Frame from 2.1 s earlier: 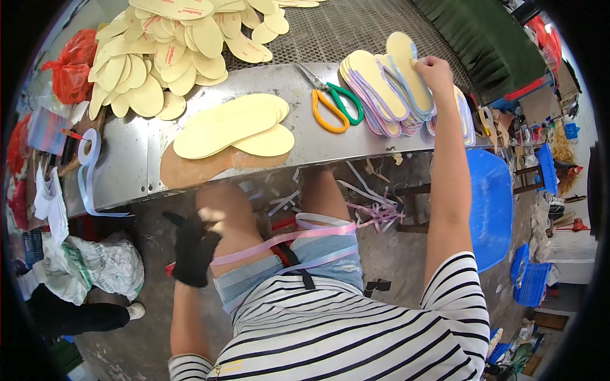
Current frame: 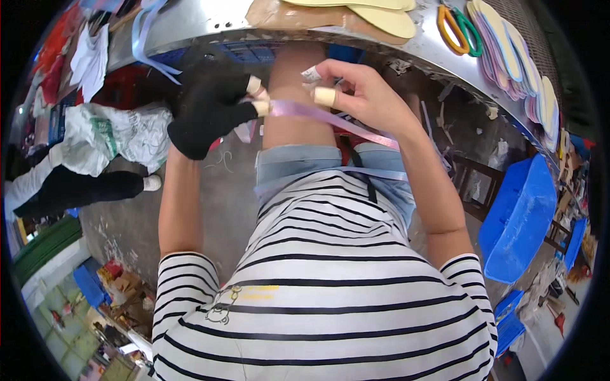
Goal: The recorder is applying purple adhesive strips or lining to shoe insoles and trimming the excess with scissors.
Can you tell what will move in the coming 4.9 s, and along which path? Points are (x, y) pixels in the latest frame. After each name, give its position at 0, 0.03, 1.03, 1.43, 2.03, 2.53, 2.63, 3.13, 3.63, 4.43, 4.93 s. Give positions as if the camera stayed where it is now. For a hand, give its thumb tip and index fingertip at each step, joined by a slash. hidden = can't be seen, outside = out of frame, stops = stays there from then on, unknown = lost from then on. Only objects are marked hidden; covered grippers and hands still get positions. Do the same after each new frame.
long shiny purple adhesive strip: (310, 112) (293, 110) (392, 100) (335, 122) (360, 68) (361, 66) (366, 60) (387, 89) (417, 56) (361, 114) (353, 125)
scissors with orange and green handles: (456, 27) (456, 27) (456, 27) (456, 27) (446, 15) stops
small stack of yellow insoles: (348, 2) (348, 2) (348, 2) (348, 2) (348, 2) (348, 2) (348, 2) outside outside outside outside
left hand: (259, 115)/(257, 111) (258, 113)/(257, 109) (121, 152)/(131, 148) (333, 68)/(345, 60) (359, 66)/(365, 60) (364, 52)/(367, 47) (361, 42)/(361, 36) outside outside outside (350, 16)/outside
right hand: (324, 95)/(319, 78) (317, 107)/(310, 86) (551, 134)/(542, 111) (432, 88)/(431, 73) (457, 35)/(463, 22) (377, 38)/(364, 30) (397, 28)/(384, 21) (437, 27)/(436, 10) outside (399, 16)/(400, 10) (366, 46)/(379, 42)

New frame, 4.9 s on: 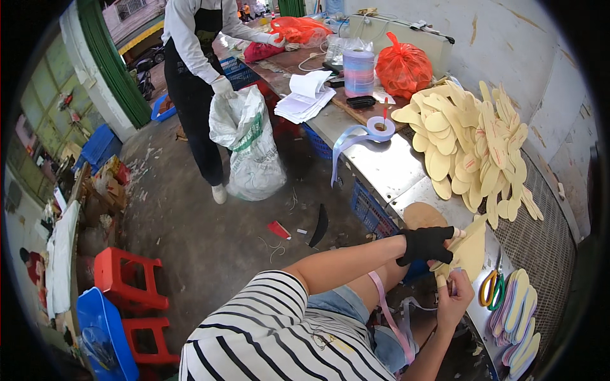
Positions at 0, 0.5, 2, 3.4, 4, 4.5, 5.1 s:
long shiny purple adhesive strip: (407, 310) (401, 314) (396, 305) (431, 305) (433, 306) (419, 303) (435, 300)
yellow insole: (459, 252) (445, 252) (423, 258) (382, 269) (375, 276) (446, 306) (427, 260)
yellow insole: hidden (455, 229) (433, 188) (436, 186) (432, 194) stops
left hand: (449, 260)/(461, 232) (431, 263)/(445, 236) (416, 215)/(419, 203) (415, 215)/(422, 199) (416, 153)/(410, 145) (419, 231)/(430, 231) (439, 254)/(442, 248)
right hand: (443, 279)/(449, 281) (438, 284)/(443, 288) (418, 296)/(415, 291) (384, 291)/(381, 290) (388, 303)/(385, 302) (436, 318)/(432, 310) (468, 296)/(469, 288)

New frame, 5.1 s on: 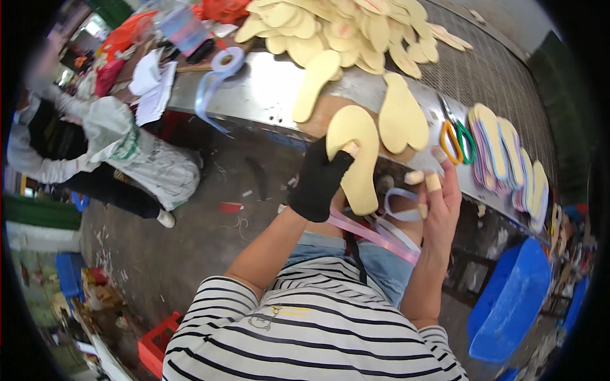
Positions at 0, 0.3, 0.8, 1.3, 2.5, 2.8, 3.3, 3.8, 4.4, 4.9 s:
long shiny purple adhesive strip: (391, 198) (391, 199) (393, 180) (388, 162) (382, 145) (361, 140) (358, 152) (352, 162) (371, 155) (388, 169)
yellow insole: (355, 157) (359, 167) (358, 170) (361, 168) (360, 151) (344, 141) (339, 131) (311, 135) (345, 113) (362, 134)
left hand: (355, 148)/(357, 137) (359, 166)/(361, 145) (358, 171)/(358, 149) (359, 169)/(359, 145) (370, 131)/(376, 116) (354, 140)/(359, 121) (354, 135)/(358, 122) (337, 136)/(343, 130) (369, 144)/(369, 133) (365, 145)/(362, 136)
right hand: (429, 175)/(425, 163) (401, 171)/(397, 164) (394, 163)/(388, 155) (390, 165)/(396, 164) (374, 158)/(374, 157) (371, 157)/(368, 155) (358, 167)/(359, 167) (372, 171)/(371, 169) (376, 173)/(376, 174) (380, 185)/(383, 180)

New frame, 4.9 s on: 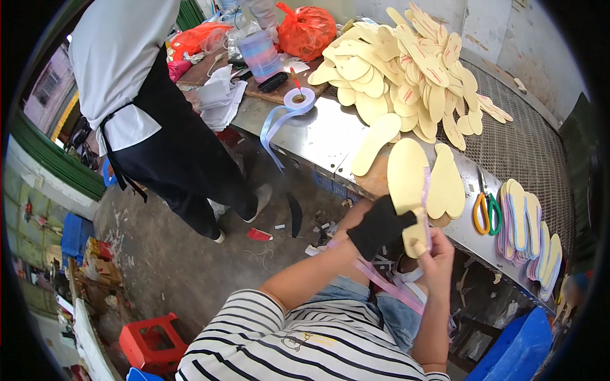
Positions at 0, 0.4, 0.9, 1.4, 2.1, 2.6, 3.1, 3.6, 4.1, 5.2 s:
long shiny purple adhesive strip: (426, 229) (394, 260) (406, 247) (424, 247) (431, 235) (413, 233) (431, 251) (430, 247) (411, 240) (419, 222)
yellow insole: (410, 195) (383, 260) (355, 257) (366, 252) (385, 246) (394, 241) (367, 267) (379, 259) (394, 245) (389, 211)
left hand: (411, 206)/(409, 197) (377, 269)/(372, 257) (379, 269)/(374, 262) (381, 265)/(372, 251) (403, 243)/(406, 242) (405, 223)/(410, 209) (389, 276)/(390, 271) (393, 256)/(394, 248) (402, 229)/(404, 221) (410, 200)/(414, 198)
right hand: (417, 242)/(419, 237) (395, 268)/(397, 252) (426, 266)/(416, 249) (444, 242)/(440, 239) (448, 256)/(452, 249) (416, 245)/(420, 241) (471, 252)/(472, 241) (456, 260)/(459, 247) (413, 254)/(416, 247) (427, 228)/(425, 226)

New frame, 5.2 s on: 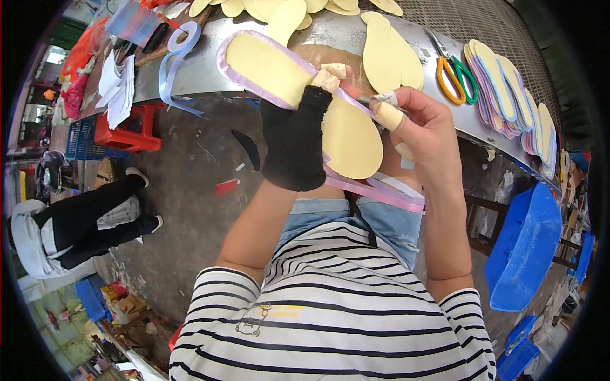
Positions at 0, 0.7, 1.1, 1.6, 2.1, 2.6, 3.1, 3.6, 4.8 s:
long shiny purple adhesive strip: (360, 105) (357, 149) (338, 95) (347, 107) (407, 191) stops
scissors with orange and green handles: (452, 70) (448, 65) (417, 136) (386, 168) (436, 80) (445, 83) stops
yellow insole: (310, 105) (268, 167) (319, 126) (324, 132) (342, 118) (365, 122) (375, 162) (370, 141) (371, 177)
left hand: (333, 78)/(342, 73) (251, 103)/(260, 120) (308, 83)/(324, 86) (319, 91)/(344, 88) (354, 103)/(355, 99) (386, 119)/(380, 118) (387, 105)/(393, 109) (367, 84)/(375, 88) (356, 99)/(371, 105)
right hand: (379, 109)/(375, 108) (454, 82)/(460, 76) (414, 169)/(421, 138) (373, 196)/(394, 167) (429, 105)/(435, 99) (388, 146)/(395, 154) (405, 91)/(405, 104) (388, 122)/(395, 136) (372, 169)/(367, 170)

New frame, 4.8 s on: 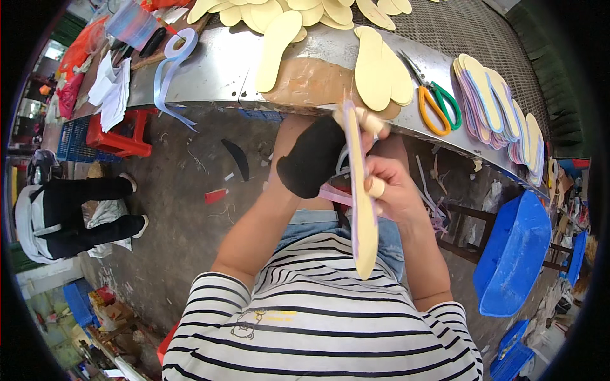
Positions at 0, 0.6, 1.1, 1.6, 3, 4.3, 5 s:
scissors with orange and green handles: (432, 97) (432, 97) (432, 97) (435, 89) (471, 103) (429, 78) (450, 87)
yellow insole: (360, 189) (354, 175) (362, 172) (387, 172) (389, 174) (379, 168) (493, 88)
left hand: (348, 114)/(362, 120) (363, 119)/(368, 124) (365, 160)/(373, 169) (400, 159)/(405, 154) (403, 151)/(400, 151) (393, 154)/(398, 147) (387, 119)/(394, 109)
right hand: (361, 181)/(357, 182) (375, 130)/(377, 142) (382, 142)/(378, 137) (443, 108)/(449, 91) (455, 111)/(452, 104) (426, 93)/(440, 80) (502, 123)/(509, 116)

